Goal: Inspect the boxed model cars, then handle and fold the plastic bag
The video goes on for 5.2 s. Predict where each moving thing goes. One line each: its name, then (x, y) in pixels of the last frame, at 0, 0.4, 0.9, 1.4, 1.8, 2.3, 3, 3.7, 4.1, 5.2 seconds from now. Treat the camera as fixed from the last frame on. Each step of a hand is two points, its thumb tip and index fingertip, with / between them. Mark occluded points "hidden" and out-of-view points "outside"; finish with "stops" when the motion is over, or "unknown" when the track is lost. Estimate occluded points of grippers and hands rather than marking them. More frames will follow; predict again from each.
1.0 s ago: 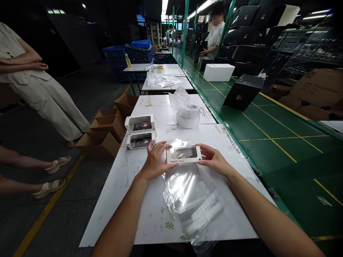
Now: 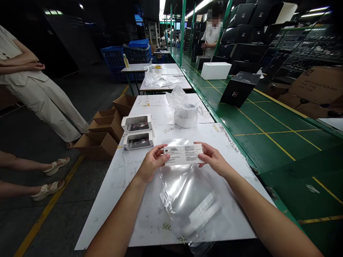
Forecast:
white windowed model car box: (183, 154) (184, 153) (179, 148) (170, 140) (166, 141) (159, 154) (169, 163) (168, 162) (167, 162) (160, 163)
left hand: (170, 154)/(168, 146) (174, 154)/(170, 146) (167, 150)/(164, 144) (158, 146)/(156, 142) (151, 146)/(152, 145) (143, 158)/(146, 157) (151, 171)/(154, 167) (155, 169)/(156, 167) (153, 171)/(154, 169) (144, 174)/(147, 170)
right hand: (198, 154)/(193, 144) (199, 152)/(201, 145) (181, 171)/(184, 166) (177, 172)/(180, 161) (187, 164)/(189, 154) (192, 160)/(192, 152) (188, 164)/(189, 149) (184, 169)/(192, 157) (181, 170)/(190, 159) (176, 169)/(184, 154)

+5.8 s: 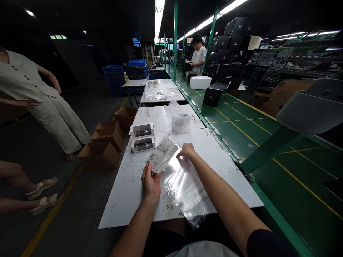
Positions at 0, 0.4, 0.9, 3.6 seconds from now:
white windowed model car box: (162, 155) (164, 155) (172, 140) (188, 148)
flat clear plastic bags: (185, 188) (185, 188) (193, 171) (197, 172)
left hand: (152, 162)/(152, 161) (153, 162)/(154, 161) (160, 147)/(162, 145) (176, 148)/(176, 146)
right hand: (177, 158)/(183, 151) (175, 159)/(179, 149) (190, 148)/(193, 140) (184, 120)/(184, 120)

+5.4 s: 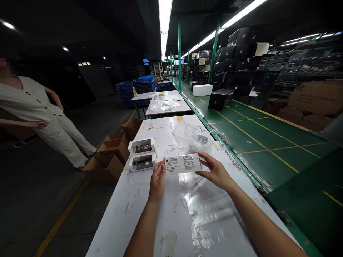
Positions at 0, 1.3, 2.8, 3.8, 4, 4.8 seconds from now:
white windowed model car box: (183, 164) (182, 164) (182, 166) (173, 169) (175, 168) (168, 170)
left hand: (163, 164)/(166, 159) (168, 165)/(167, 162) (168, 167)/(165, 157) (157, 165)/(159, 169) (159, 168)/(159, 167) (151, 174)/(153, 170)
right hand: (197, 172)/(195, 152) (196, 173)/(194, 154) (200, 174)/(197, 153) (186, 180)/(185, 157) (191, 176)/(189, 155) (184, 175)/(181, 158)

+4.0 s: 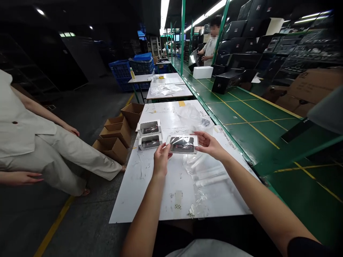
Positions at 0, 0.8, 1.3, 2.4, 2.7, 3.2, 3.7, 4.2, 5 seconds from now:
white windowed model car box: (182, 144) (176, 146) (156, 143) (153, 139) (153, 139) (153, 139) hidden hidden hidden
left hand: (169, 144)/(167, 144) (163, 147)/(163, 146) (144, 148)/(144, 144) (139, 150)/(137, 147) (143, 166)/(138, 166) (143, 163)/(143, 159) (158, 151)/(158, 153) (162, 151)/(165, 148) (176, 144)/(175, 142)
right hand: (196, 149)/(194, 133) (190, 148)/(187, 136) (172, 145)/(169, 133) (162, 138)/(161, 128) (187, 154)/(183, 145) (212, 162)/(206, 157) (222, 164)/(216, 159) (212, 158)/(206, 154) (193, 150)/(191, 150)

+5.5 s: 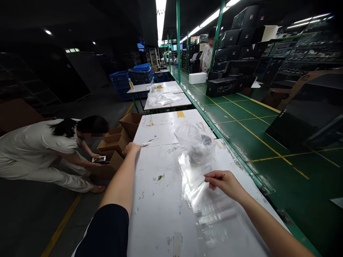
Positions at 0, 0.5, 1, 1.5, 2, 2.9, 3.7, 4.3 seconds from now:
small clear plastic scrap: (146, 143) (146, 144) (147, 144) (152, 141) (211, 190) (205, 193) (217, 191) (188, 165)
right hand: (206, 179)/(203, 179) (208, 173)/(206, 175) (208, 173)/(206, 173) (214, 174)/(211, 169) (214, 195)/(209, 196) (214, 197)/(207, 193) (227, 191)/(225, 189) (207, 143)/(204, 137)

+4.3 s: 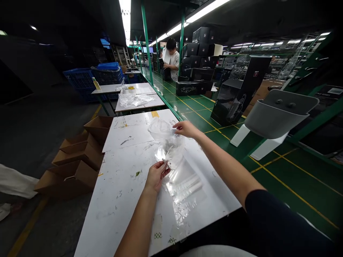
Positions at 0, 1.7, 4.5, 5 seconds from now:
left hand: (169, 163)/(167, 163) (156, 164)/(160, 165) (156, 164)/(152, 168) (154, 164)/(157, 160)
right hand: (176, 135)/(174, 131) (162, 173)/(159, 175) (162, 157)/(159, 149) (153, 172)/(151, 174)

